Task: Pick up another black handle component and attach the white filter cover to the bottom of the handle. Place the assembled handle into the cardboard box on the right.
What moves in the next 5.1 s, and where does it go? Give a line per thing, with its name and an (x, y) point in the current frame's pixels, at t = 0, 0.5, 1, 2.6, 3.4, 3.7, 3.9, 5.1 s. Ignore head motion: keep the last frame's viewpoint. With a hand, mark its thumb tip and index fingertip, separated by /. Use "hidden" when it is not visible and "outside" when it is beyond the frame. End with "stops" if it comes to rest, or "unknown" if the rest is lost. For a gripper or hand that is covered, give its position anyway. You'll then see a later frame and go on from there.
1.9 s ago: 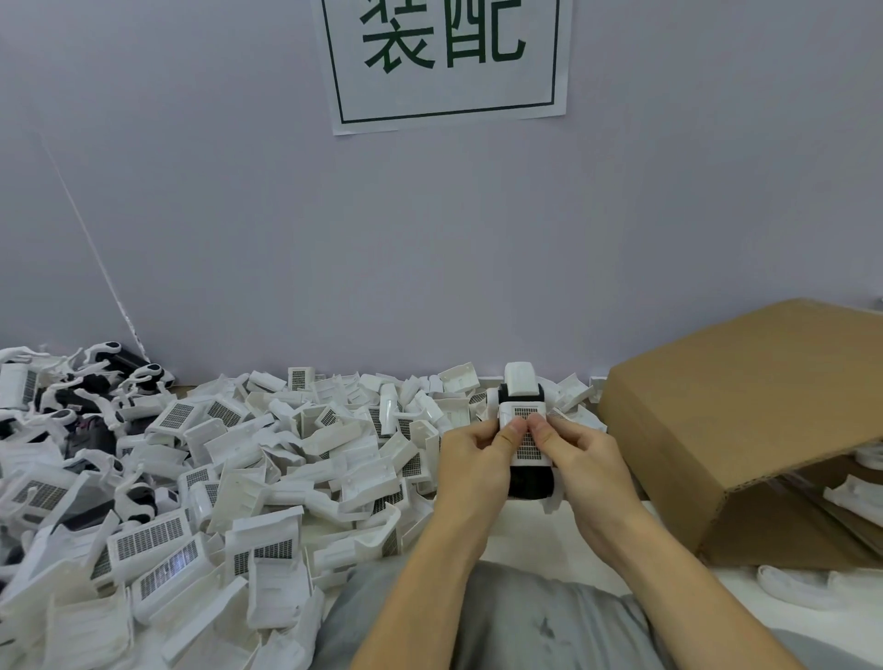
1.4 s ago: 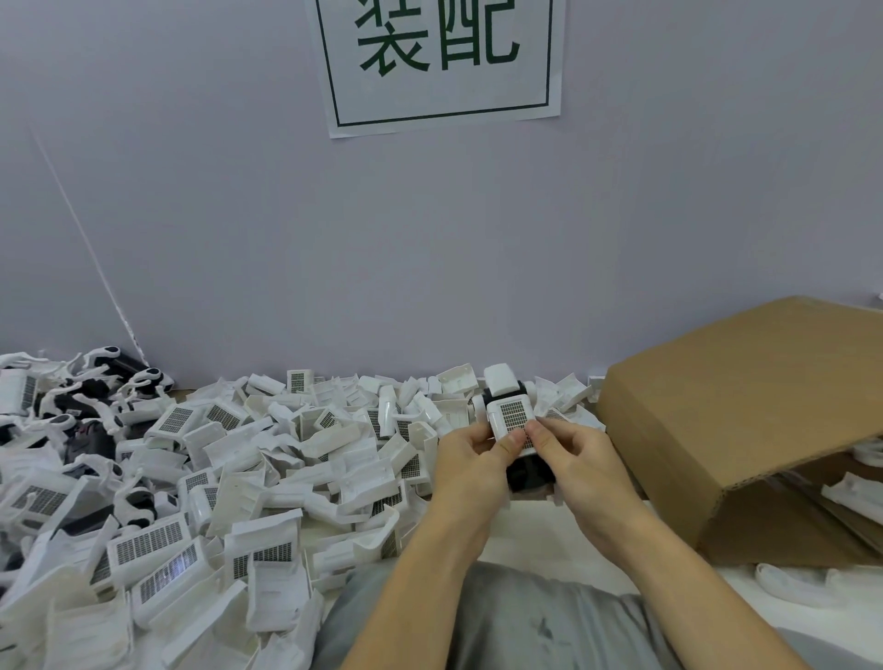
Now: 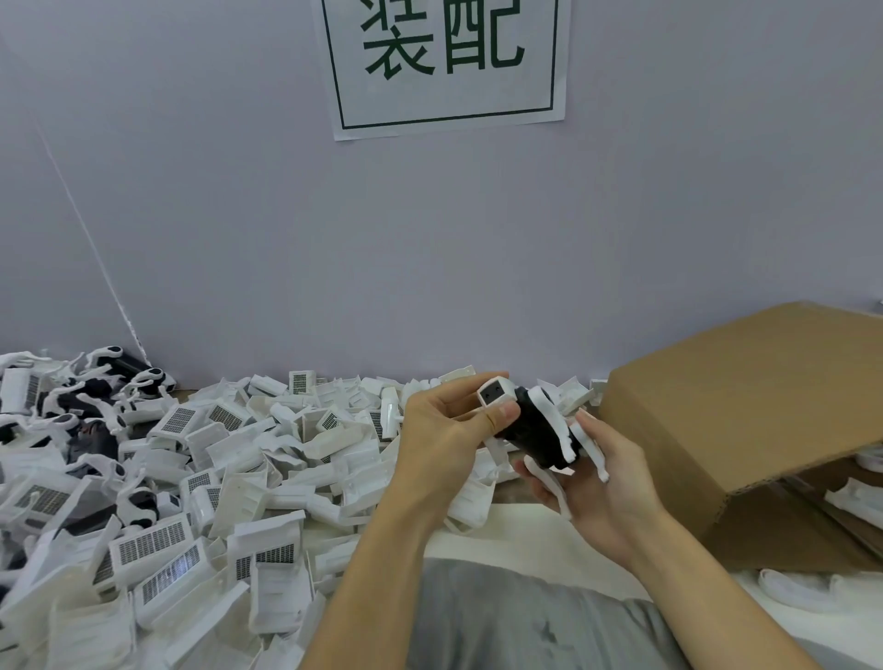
black handle body with white legs: (535, 427) (535, 420) (501, 456) (869, 262) hidden hidden hidden hidden
black handle body with white legs: (94, 441) (94, 441) (94, 441) (94, 441) (94, 441) hidden hidden (410, 348)
left hand: (513, 406)/(516, 377) (477, 405)/(489, 382) (488, 397)/(481, 399) (523, 481)/(539, 483) (280, 399)/(275, 413) unknown
right hand: (565, 416)/(524, 415) (573, 416)/(571, 408) (514, 450)/(493, 439) (818, 278)/(805, 259) unknown

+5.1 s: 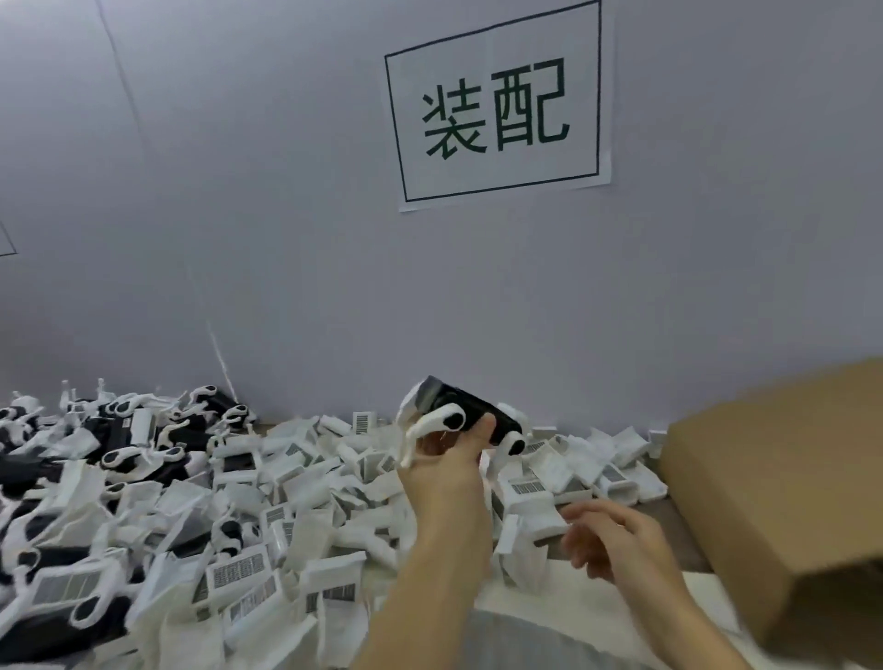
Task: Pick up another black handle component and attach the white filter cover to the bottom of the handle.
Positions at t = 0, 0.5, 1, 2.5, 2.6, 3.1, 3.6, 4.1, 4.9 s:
black handle body with white legs: (464, 412) (578, 503) (599, 475) (571, 490) (577, 496) (557, 481) (497, 474) (511, 470) (518, 489)
left hand: (492, 424)/(463, 406) (545, 523)/(592, 480) (509, 497)/(551, 459) (553, 509)/(574, 509) (556, 515)/(578, 503) (547, 498)/(567, 486) (519, 439)/(526, 464) (504, 450)/(527, 463) (501, 457)/(528, 451)
right hand: (582, 520)/(562, 523) (604, 465)/(545, 501) (600, 476)/(578, 485) (555, 487)/(579, 455) (561, 487)/(578, 469) (561, 486)/(573, 455) (593, 480)/(582, 459) (604, 492)/(580, 478) (542, 534)/(531, 525)

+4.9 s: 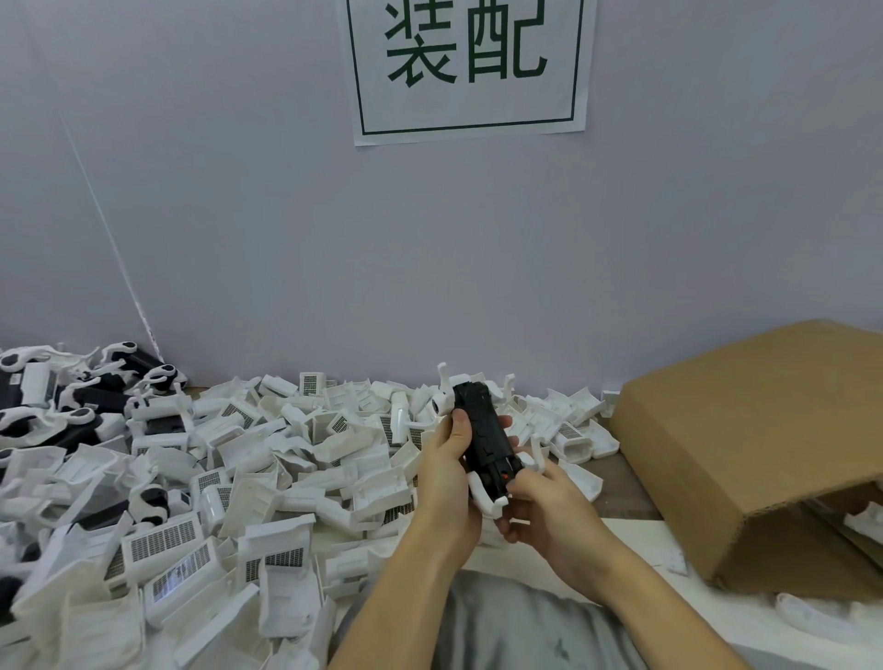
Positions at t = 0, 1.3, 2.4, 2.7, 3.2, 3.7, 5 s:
black handle body with white legs: (484, 439) (490, 440) (497, 439) (495, 439) (475, 429) (511, 430) (504, 431)
left hand: (462, 411)/(489, 406) (470, 415)/(493, 410) (475, 414)/(502, 410) (476, 411)/(499, 405) (494, 401)/(477, 402) (508, 416)/(505, 396) (494, 417)/(510, 417)
right hand: (503, 488)/(492, 479) (505, 487)/(492, 480) (506, 478)/(503, 485) (503, 479)/(503, 484) (533, 433)/(517, 421) (505, 437)/(503, 428) (568, 479)/(567, 432)

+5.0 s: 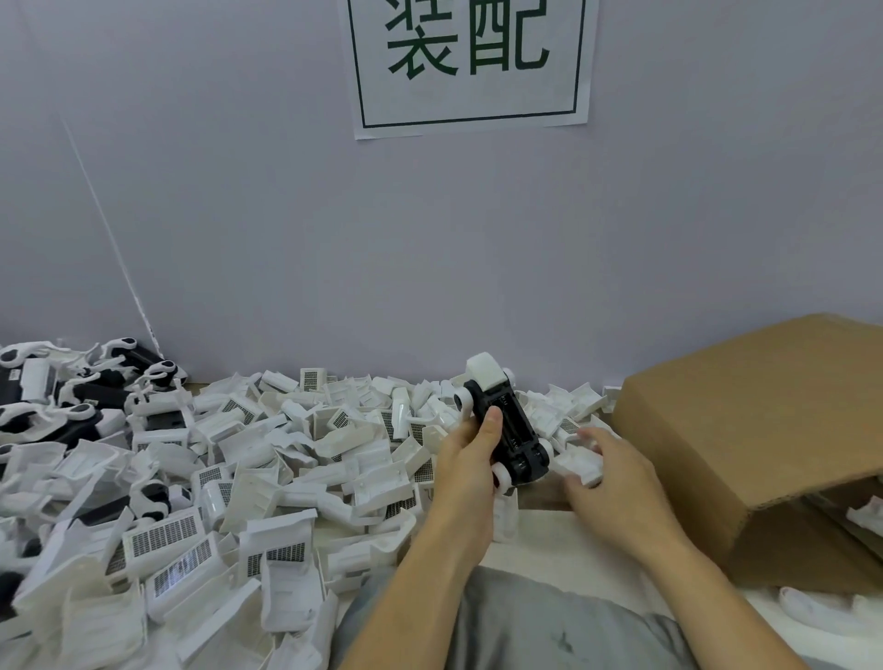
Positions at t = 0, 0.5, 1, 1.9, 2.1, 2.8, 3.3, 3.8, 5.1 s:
black handle body with white legs: (506, 426) (522, 437) (516, 437) (543, 462) (538, 461) (533, 451) (532, 448) (534, 446) (559, 432)
white filter cover with grille: (579, 464) (566, 438) (531, 437) (545, 462) (539, 458) (532, 450) (528, 441) (530, 436) (578, 418)
left hand: (496, 411)/(512, 412) (522, 426)/(532, 417) (496, 425)/(529, 420) (533, 419)/(566, 440) (515, 414)/(561, 449) (521, 424)/(550, 444) (524, 433)/(546, 441) (536, 445)/(548, 439) (527, 403)/(529, 375)
right hand: (570, 474)/(569, 427) (542, 442)/(546, 372) (512, 434)/(515, 428) (543, 416)/(513, 424) (541, 418)/(510, 433) (538, 426)/(510, 434) (537, 429)/(511, 433) (546, 426)/(520, 436) (590, 427)/(555, 429)

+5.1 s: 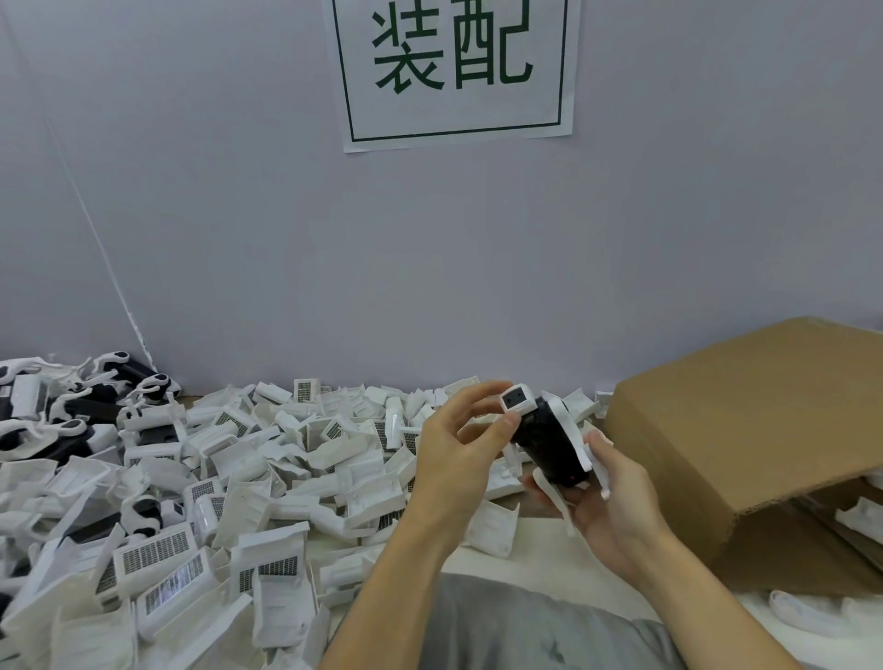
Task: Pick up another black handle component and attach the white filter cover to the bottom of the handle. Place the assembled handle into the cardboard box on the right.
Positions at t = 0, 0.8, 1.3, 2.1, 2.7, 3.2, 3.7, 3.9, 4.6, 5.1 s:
black handle body with white legs: (549, 439) (530, 431) (515, 460) (769, 307) hidden hidden hidden hidden hidden hidden
white filter cover with grille: (567, 426) (534, 420) hidden hidden hidden hidden hidden hidden hidden hidden
black handle body with white legs: (156, 432) (156, 432) (156, 432) (156, 432) (156, 432) hidden hidden hidden (259, 346) (487, 418)
left hand: (516, 411)/(517, 384) (479, 400)/(484, 399) (481, 406)/(483, 394) (490, 464)/(513, 462) (477, 432)/(502, 435) (195, 408)/(200, 396) (189, 405)/(166, 422) (168, 401)/(170, 417) (216, 357)/(226, 347) (431, 439)/(453, 416)
right hand: (580, 434)/(546, 437) (565, 424)/(555, 421) (531, 458)/(497, 479) (756, 325)/(741, 304) (599, 409)/(582, 397) (555, 487)/(529, 480) (539, 497)/(518, 486) (549, 487)/(523, 482) (547, 480)/(521, 472) (493, 473)/(528, 396)

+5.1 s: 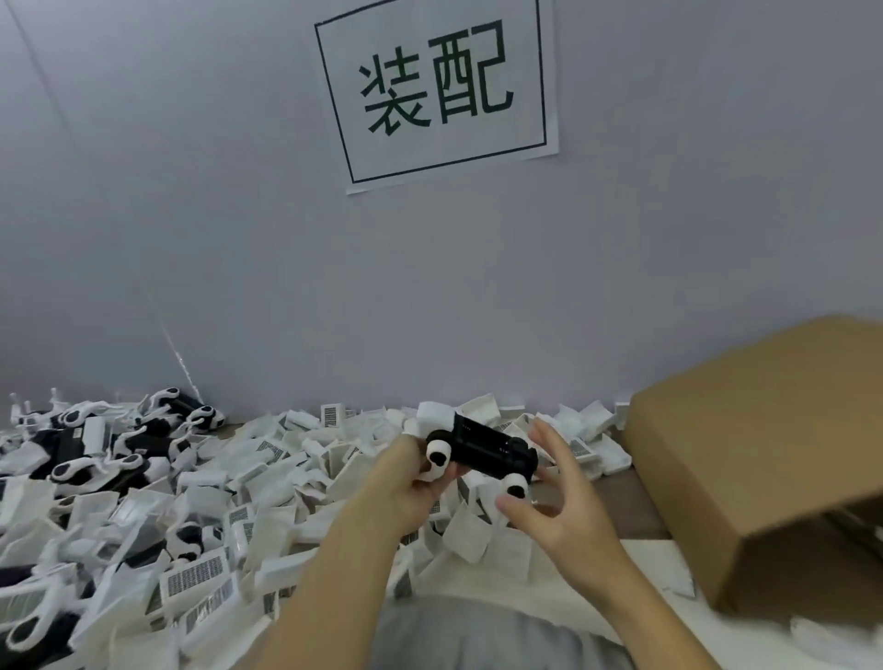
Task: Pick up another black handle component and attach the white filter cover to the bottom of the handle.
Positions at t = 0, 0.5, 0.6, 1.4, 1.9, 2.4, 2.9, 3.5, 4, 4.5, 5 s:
black handle body with white legs: (480, 445) (514, 444) (509, 441) (506, 454) (514, 460) (525, 473) (484, 444) (441, 470) (480, 458) (492, 460) (493, 460)
left hand: (435, 464)/(456, 440) (500, 427)/(512, 439) (506, 430)/(522, 443) (524, 444)/(522, 435) (516, 477)/(531, 455) (515, 496)/(520, 489) (495, 448)/(501, 432) (450, 427)/(470, 435) (471, 441)/(491, 439) stops
right hand: (491, 498)/(527, 418) (504, 470)/(532, 445) (499, 475)/(533, 430) (498, 498)/(497, 468) (531, 484)/(547, 419) (511, 473)/(536, 445) (515, 471)/(545, 415) (528, 469)/(508, 465) (494, 485)/(488, 484) (503, 500)/(493, 472) (509, 499)/(493, 475)

